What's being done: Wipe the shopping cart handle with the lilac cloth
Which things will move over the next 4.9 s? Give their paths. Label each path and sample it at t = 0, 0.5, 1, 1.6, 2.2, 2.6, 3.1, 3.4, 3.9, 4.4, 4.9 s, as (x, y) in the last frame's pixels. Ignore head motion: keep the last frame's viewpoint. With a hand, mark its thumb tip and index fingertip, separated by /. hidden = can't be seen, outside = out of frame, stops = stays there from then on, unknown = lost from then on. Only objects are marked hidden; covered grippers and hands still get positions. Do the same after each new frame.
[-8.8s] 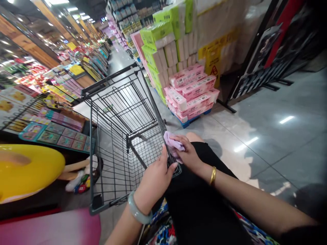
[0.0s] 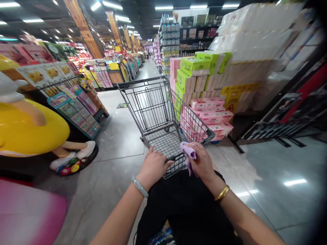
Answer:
black wire shopping cart: (161, 126) (159, 123) (154, 125) (138, 132) (128, 135) (124, 139) (119, 142) (119, 144) (122, 139) (140, 127) (141, 130)
lilac cloth: (188, 154) (182, 159) (185, 166) (186, 158) (192, 154) (191, 147) (179, 146) (191, 142) (192, 136) (171, 134) (167, 131)
left hand: (173, 161)/(164, 165) (173, 161)/(167, 166) (177, 170)/(172, 176) (180, 183)/(178, 174) (188, 162)/(190, 159) (164, 150)/(166, 152) (171, 146)/(174, 148) (159, 148)/(159, 141) (146, 146)/(146, 152) (154, 138)/(154, 143) (159, 134)/(161, 138)
right hand: (188, 156)/(182, 147) (184, 159)/(176, 151) (187, 164)/(180, 158) (189, 161)/(180, 154) (194, 152)/(185, 148) (196, 148)/(187, 144) (185, 143)/(177, 139) (195, 137)/(188, 134) (194, 131)/(189, 128) (178, 133)/(171, 129) (174, 130)/(168, 128)

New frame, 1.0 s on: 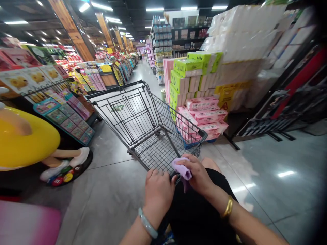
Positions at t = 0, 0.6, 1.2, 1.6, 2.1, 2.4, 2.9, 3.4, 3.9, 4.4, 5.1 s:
black wire shopping cart: (149, 129) (132, 137) (122, 142) (117, 146) (112, 150) (112, 151) (116, 146) (135, 132) (136, 135) (139, 144) (128, 145)
lilac cloth: (182, 170) (183, 162) (189, 157) (188, 150) (175, 149) (187, 145) (188, 137) (167, 137) (163, 135) (174, 140) (140, 166)
left hand: (174, 175)/(169, 182) (178, 188)/(176, 180) (185, 165)/(187, 162) (160, 155)/(162, 156) (167, 150)/(171, 151) (155, 153)/(154, 146) (141, 152)/(141, 158) (150, 142)/(149, 148) (155, 138)/(157, 142) (145, 149)/(142, 146) (129, 164)/(129, 170)
right hand: (184, 168)/(176, 162) (186, 165)/(177, 158) (191, 155)/(182, 151) (192, 151)/(183, 146) (181, 146)/(174, 142) (192, 139)/(184, 136) (191, 133)/(185, 130) (174, 136)/(166, 132) (170, 133)/(163, 131) (174, 132)/(169, 130) (145, 168)/(137, 165)

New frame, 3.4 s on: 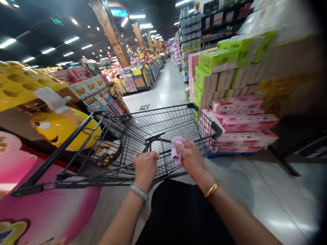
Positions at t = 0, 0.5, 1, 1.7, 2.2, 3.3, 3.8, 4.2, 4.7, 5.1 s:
black wire shopping cart: (143, 142) (144, 144) (146, 154) (133, 156) (136, 160) (139, 156) (136, 156) (136, 153) (147, 146) (152, 142)
lilac cloth: (177, 151) (173, 147) (186, 155) (141, 181) (141, 195) (157, 188) (182, 165) (196, 152) (202, 151) (206, 146)
left hand: (157, 154)/(156, 160) (163, 151)/(165, 155) (149, 164)/(148, 158) (130, 177)/(132, 182) (128, 185)/(130, 186) (145, 184)/(136, 172) (171, 166)/(168, 154) (182, 157)/(178, 153) (197, 145)/(194, 143) (208, 136)/(206, 134)
right hand: (186, 152)/(177, 145) (181, 147)/(174, 143) (187, 146)/(181, 141) (146, 184)/(138, 180) (144, 195)/(140, 194) (161, 189)/(157, 187) (180, 167)/(179, 163) (193, 153)/(191, 148) (206, 150)/(205, 144) unknown

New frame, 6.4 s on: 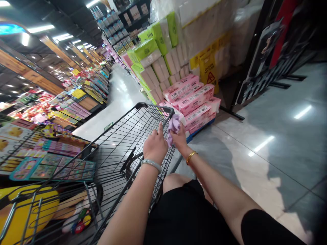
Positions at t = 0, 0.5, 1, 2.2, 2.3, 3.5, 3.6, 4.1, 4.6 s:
black wire shopping cart: (105, 176) (103, 177) (100, 182) (93, 214) (91, 213) outside outside outside outside
lilac cloth: (173, 127) (174, 135) hidden hidden (143, 219) outside outside outside outside
left hand: (164, 139)/(160, 123) (164, 140)/(160, 125) (167, 168)/(164, 152) (142, 243)/(140, 215) outside/(134, 223) outside outside outside outside
right hand: (170, 130)/(176, 122) (169, 137)/(176, 130) unknown

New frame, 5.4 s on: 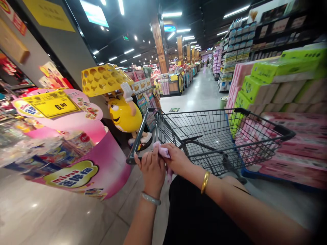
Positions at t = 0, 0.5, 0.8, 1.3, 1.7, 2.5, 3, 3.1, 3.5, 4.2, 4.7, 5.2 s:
black wire shopping cart: (200, 140) (204, 142) (201, 138) (200, 137) (199, 139) (190, 139) (187, 136) (188, 136) (188, 136) (184, 136) (189, 132) (192, 137)
lilac cloth: (163, 154) (158, 145) (150, 144) (152, 144) (183, 135) (237, 140) (224, 143) (221, 144) (161, 145) (165, 147) (157, 134) (161, 133)
left hand: (160, 157)/(159, 145) (155, 155)/(155, 146) (152, 154)/(151, 144) (150, 154)/(151, 144) (167, 149)/(168, 141) (203, 148)/(194, 159) (205, 150)/(197, 160) (208, 152)/(199, 160) (195, 160)/(191, 162) (185, 161)/(179, 163) (163, 146)/(162, 150) (160, 125)/(159, 122)
right hand: (165, 156)/(159, 147) (162, 151)/(155, 143) (152, 148)/(144, 140) (157, 146)/(152, 140) (185, 139)/(185, 134) (238, 144)/(239, 143) unknown

